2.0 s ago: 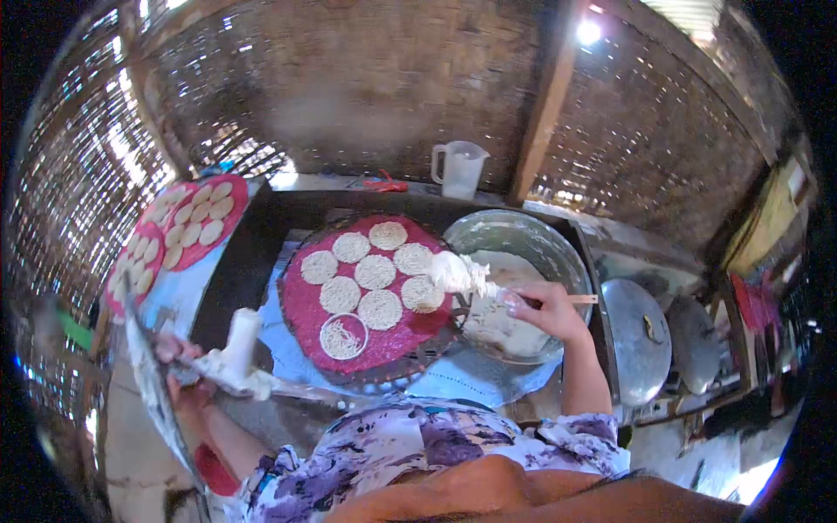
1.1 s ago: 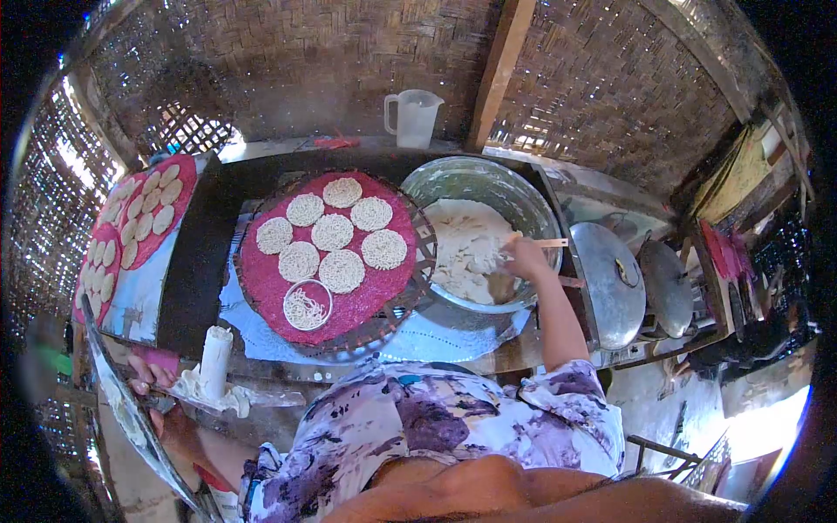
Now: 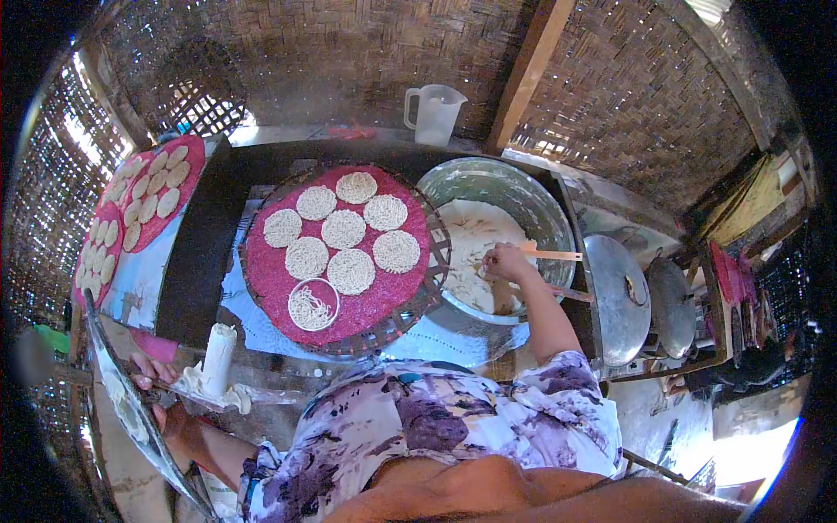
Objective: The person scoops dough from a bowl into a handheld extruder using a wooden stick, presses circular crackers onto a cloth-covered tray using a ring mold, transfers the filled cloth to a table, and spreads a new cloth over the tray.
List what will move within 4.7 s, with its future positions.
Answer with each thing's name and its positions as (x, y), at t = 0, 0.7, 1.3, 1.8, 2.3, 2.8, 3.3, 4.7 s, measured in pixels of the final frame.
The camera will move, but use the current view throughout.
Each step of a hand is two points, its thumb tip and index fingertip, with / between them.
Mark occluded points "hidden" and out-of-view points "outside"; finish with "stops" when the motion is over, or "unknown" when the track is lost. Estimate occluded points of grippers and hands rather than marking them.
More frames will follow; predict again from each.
metal dough extruder barrel with handles: (128, 405) (128, 404) (142, 375) (152, 350) (270, 329) (256, 310) (266, 310) (255, 308)
extruder plunger with white piston: (217, 373) (216, 374) (230, 358) (227, 366) (264, 404) (274, 398) (266, 389) (254, 390)
wooden dough stick: (569, 293) (569, 293) (573, 295) (531, 256) (325, 306) (292, 361) (295, 334) (282, 319)
left hand: (138, 397)/(129, 382) (135, 388)/(127, 371) (136, 370)/(128, 350) (150, 336)/(148, 311) (280, 332)/(268, 295) (259, 309)/(251, 287) (260, 311)/(249, 288) (248, 309)/(239, 287)
right hand: (490, 266)/(488, 262) (505, 331)/(505, 326) (537, 288)/(541, 277) (542, 267)/(537, 261) (383, 285)/(363, 253) (315, 320)/(286, 311) (331, 302)/(316, 290) (342, 285)/(359, 266)

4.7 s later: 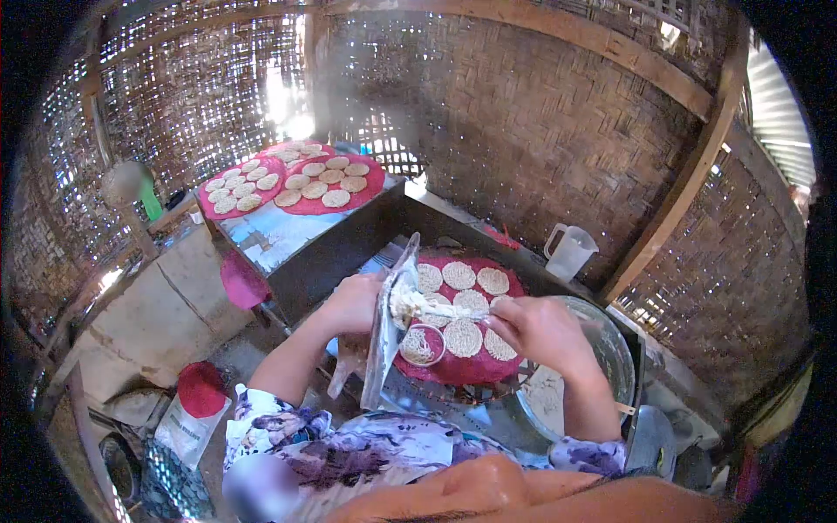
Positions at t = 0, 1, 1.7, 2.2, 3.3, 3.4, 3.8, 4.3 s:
metal dough extruder barrel with handles: (394, 314) (390, 318) (401, 314) (459, 278) (495, 312) (493, 309) (424, 247) (415, 271)
extruder plunger with white piston: (345, 369) (376, 364) (380, 375) (476, 320) (494, 354) (491, 353) (438, 339) (422, 351)
wooden dough stick: (471, 314) (493, 310) (511, 328) (535, 315) (576, 311) (569, 323) (535, 340) (496, 358)
left hand: (390, 311)/(390, 293) (402, 323)/(403, 306) (414, 315)/(421, 292) (465, 249)/(485, 253) (505, 307)/(514, 292) (507, 300)/(516, 287) (417, 270)/(430, 266) (398, 291)/(413, 287)
right hand: (494, 325)/(508, 320) (496, 318)/(496, 309) (517, 332)/(514, 317) (547, 336)/(551, 331) (579, 326)/(586, 323) (568, 335)/(577, 331) (536, 353)/(538, 345) (505, 369)/(508, 359)

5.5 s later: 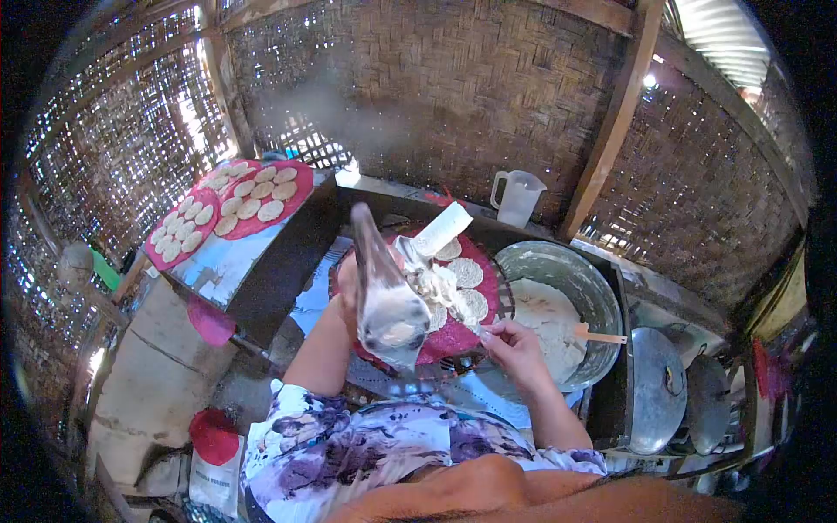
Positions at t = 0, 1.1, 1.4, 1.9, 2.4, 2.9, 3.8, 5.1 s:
metal dough extruder barrel with handles: (387, 301) (311, 273) (329, 325) (355, 296) (378, 241) (341, 270) (355, 301) (363, 315)
extruder plunger with white piston: (429, 251) (430, 333) (487, 303) (398, 286) (402, 248) (407, 259) (383, 280) (398, 302)
wooden dough stick: (473, 324) hidden hidden hidden (549, 380) stops
left hand: (379, 287)/(397, 271) (334, 325)/(351, 289) (344, 337)/(359, 291) (376, 327)/(371, 295) (396, 273)/(394, 247) (282, 257)/(307, 160) (292, 237)/(311, 241) (303, 245)/(336, 249)
right hand: (484, 338)/(482, 337) (499, 318)/(413, 331) (532, 287)/(460, 267) (398, 330)/(401, 257) (392, 304)/(404, 225) (476, 289)/(443, 293) (431, 305)/(436, 319) (443, 347)/(445, 344)

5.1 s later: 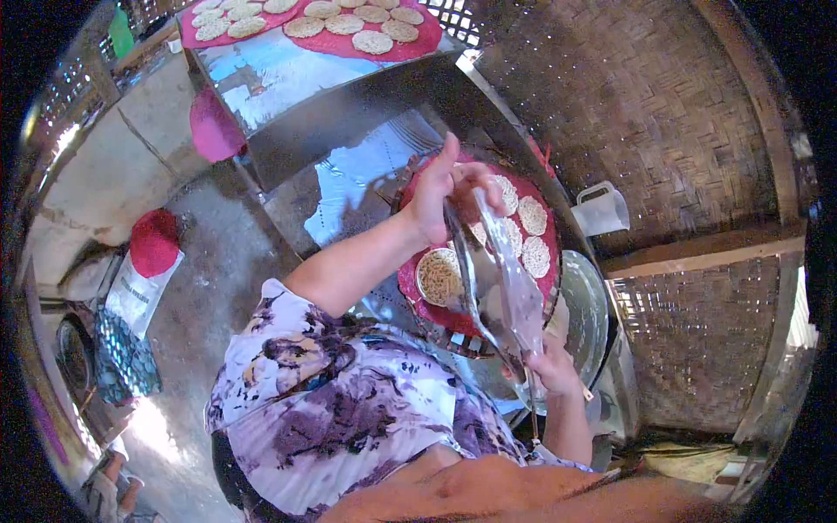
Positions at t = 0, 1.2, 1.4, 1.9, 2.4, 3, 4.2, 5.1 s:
metal dough extruder barrel with handles: (476, 281) (451, 367) (451, 357) (445, 344) (454, 356) (454, 356) (454, 356) hidden
extruder plunger with white piston: (517, 288) (467, 371) (468, 364) (464, 351) (474, 362) (474, 362) (474, 362) hidden
white ring mold: (442, 277) (363, 180) (321, 224) hidden hidden (363, 225) stops
pink cloth with round crackers: (487, 246) (487, 246) (487, 246) (487, 246) (487, 246) (479, 233) (495, 231) (307, 40)
left hand: (442, 136)/(487, 178) (387, 203)/(331, 163) (373, 209)/(330, 182) (349, 207)/(315, 188) (393, 182)/(383, 164) (429, 166)/(417, 156) (454, 151)/(473, 138) (218, 31)/(226, 14)
right hand: (527, 360)/(509, 336) (457, 402)/(471, 396) (454, 389)/(478, 379) (446, 378)/(479, 359) (532, 352)/(547, 345) (543, 275)/(546, 278) (565, 273)/(571, 254) (414, 25)/(406, 6)

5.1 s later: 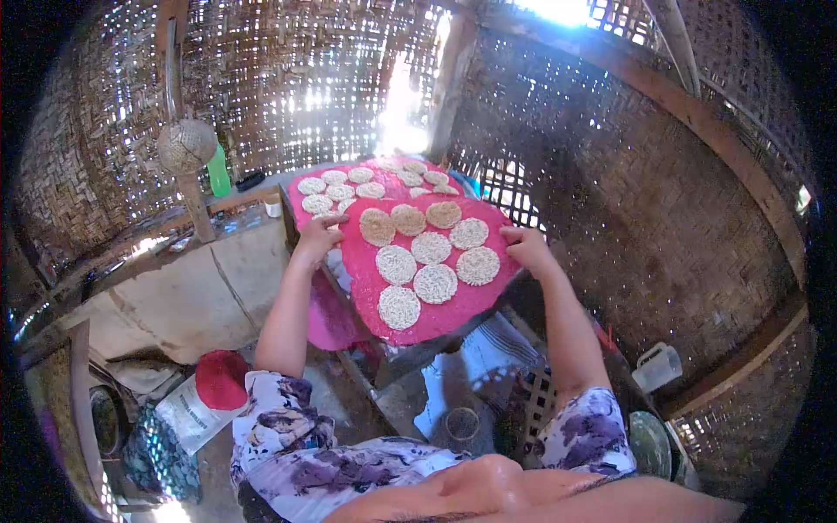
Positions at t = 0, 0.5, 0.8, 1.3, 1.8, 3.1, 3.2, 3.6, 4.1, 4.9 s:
pink cloth with round crackers: (424, 264) (407, 270) stops
plain pink cloth: (331, 318) (331, 318) (331, 318) (325, 310) (321, 306) (335, 299) (331, 299) (341, 311) (331, 317) (274, 306)
left hand: (342, 237)/(346, 219) (305, 258)/(287, 245) (305, 321)/(303, 323) (325, 326)/(326, 332) (308, 325)/(309, 324) (360, 314)/(350, 304) (357, 319)/(349, 311) (339, 291)/(340, 287) (318, 291)/(316, 289) (254, 290)/(252, 286)
right hand: (511, 253)/(502, 232) (512, 265)/(504, 242) (566, 351)/(560, 320) (604, 457)/(616, 426) (603, 494)/(613, 469) (561, 470)/(572, 449) (562, 471)/(570, 448) stops

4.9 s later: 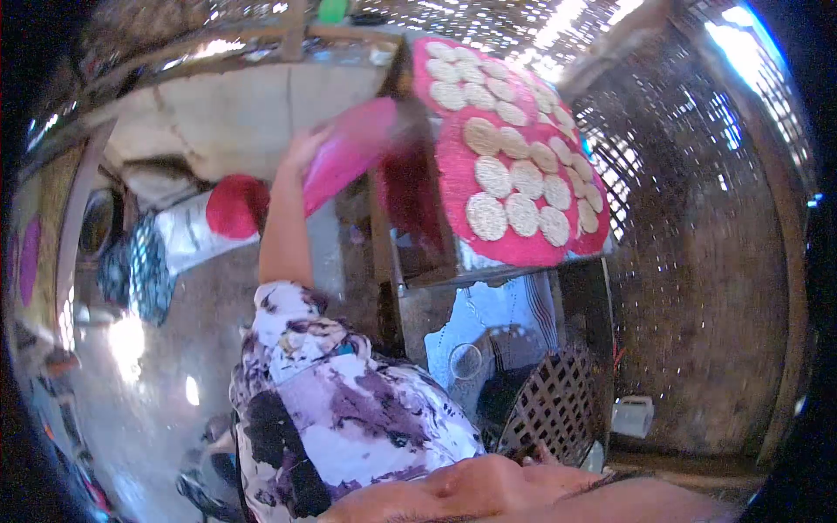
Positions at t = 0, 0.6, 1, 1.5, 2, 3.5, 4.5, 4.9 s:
plain pink cloth: (347, 154) (377, 123) (409, 177) (406, 173) (400, 167) (314, 136) (656, 406) (646, 443)
left hand: (331, 127)/(330, 122) (398, 152)/(394, 154) (458, 193)/(451, 183) (427, 196)/(425, 191) (434, 189)/(429, 185) (303, 93)/(320, 86) (742, 369)/(729, 348) (726, 393)/(717, 378)
right hand: (523, 462)/(540, 442) (530, 449)/(544, 432) (527, 445)/(542, 428) (523, 449)/(538, 431) (525, 460)/(541, 442) (526, 468)/(543, 450) (598, 466)/(599, 461) (603, 483)/(611, 478)

